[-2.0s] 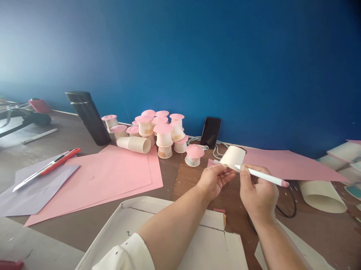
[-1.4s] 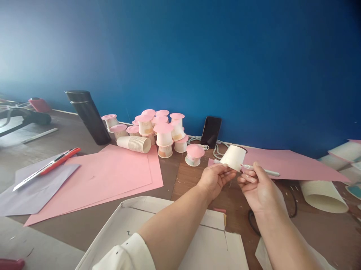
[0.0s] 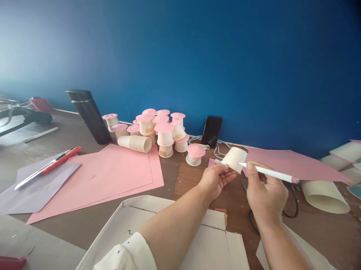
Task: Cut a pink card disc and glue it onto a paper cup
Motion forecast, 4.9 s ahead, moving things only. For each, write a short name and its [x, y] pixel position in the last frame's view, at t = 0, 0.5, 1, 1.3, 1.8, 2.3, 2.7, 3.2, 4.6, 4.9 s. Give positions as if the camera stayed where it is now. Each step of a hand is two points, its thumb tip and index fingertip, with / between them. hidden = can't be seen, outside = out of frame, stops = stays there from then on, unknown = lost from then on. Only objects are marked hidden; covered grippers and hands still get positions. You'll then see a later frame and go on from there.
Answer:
white marker with pink end: [269, 173] [264, 176] [264, 177] [260, 177] [257, 176] [257, 176] [264, 176] [260, 175] stops
right hand: [249, 164]/[248, 164] [249, 165]/[243, 164] [244, 165]/[246, 169] [243, 166]/[244, 171] [241, 167]/[243, 171] [241, 166]/[243, 171] [246, 165]/[248, 168] [243, 166]/[245, 169] stops

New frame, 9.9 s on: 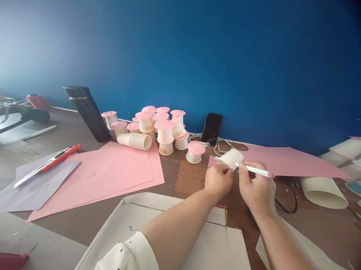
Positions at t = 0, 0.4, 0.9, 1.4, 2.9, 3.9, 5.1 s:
white marker with pink end: [254, 170] [254, 170] [256, 170] [262, 171] [259, 170] [259, 169] [259, 173]
left hand: [231, 172]/[229, 180] [230, 171]/[230, 180] [230, 167]/[233, 170] [231, 167]/[234, 170] [230, 169]/[233, 172] [229, 165]/[233, 168] [224, 162]/[227, 162]

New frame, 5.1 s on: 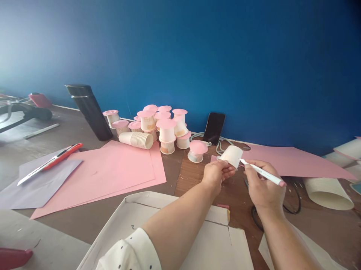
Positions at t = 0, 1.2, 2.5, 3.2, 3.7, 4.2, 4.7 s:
white marker with pink end: [263, 173] [253, 175] [258, 172] stops
right hand: [247, 164]/[246, 163] [242, 170]/[238, 167] [243, 165]/[242, 164] stops

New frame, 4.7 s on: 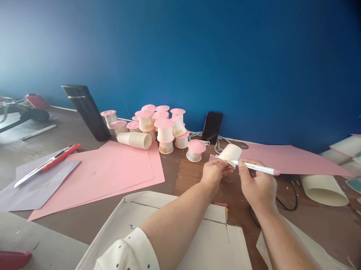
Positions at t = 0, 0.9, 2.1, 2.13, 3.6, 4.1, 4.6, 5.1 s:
left hand: [229, 161]/[229, 163] [230, 163]/[233, 168] [232, 166]/[233, 173] [231, 166]/[233, 173] [231, 164]/[234, 171] [231, 162]/[235, 166] stops

